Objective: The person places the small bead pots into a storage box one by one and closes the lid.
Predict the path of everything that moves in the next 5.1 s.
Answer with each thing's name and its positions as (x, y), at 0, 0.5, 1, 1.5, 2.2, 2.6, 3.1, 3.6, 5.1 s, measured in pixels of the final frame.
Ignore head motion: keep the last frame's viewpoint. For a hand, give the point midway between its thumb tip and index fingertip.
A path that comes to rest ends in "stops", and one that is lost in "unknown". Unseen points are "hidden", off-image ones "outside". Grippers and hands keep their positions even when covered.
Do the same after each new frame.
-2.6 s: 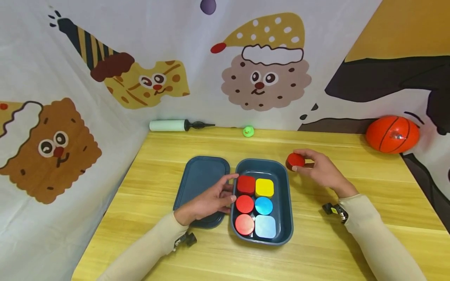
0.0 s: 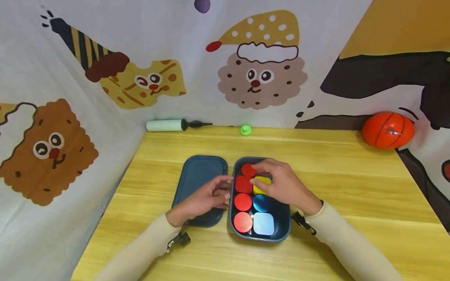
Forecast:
dark blue storage box lid: (199, 187) (199, 187) (199, 187) (199, 187) (195, 190) (191, 185) (205, 178) (230, 181) (262, 171)
left hand: (232, 187) (214, 194) (192, 187) (185, 186) (172, 187) (167, 185) (179, 185) (202, 183) (228, 156)
right hand: (252, 177) (230, 206) (194, 215) (200, 201) (212, 195) (215, 189) (233, 176) (263, 155) (301, 180)

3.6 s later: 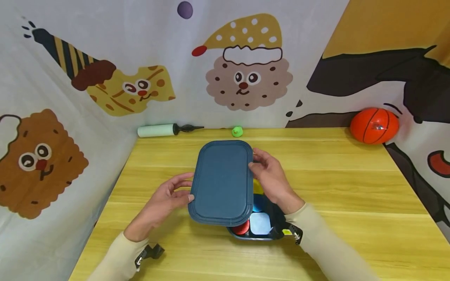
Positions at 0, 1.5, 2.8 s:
dark blue storage box lid: (221, 183) (252, 172) (252, 198)
left hand: (194, 186) (219, 158) (229, 172)
right hand: (252, 156) (289, 179) (280, 202)

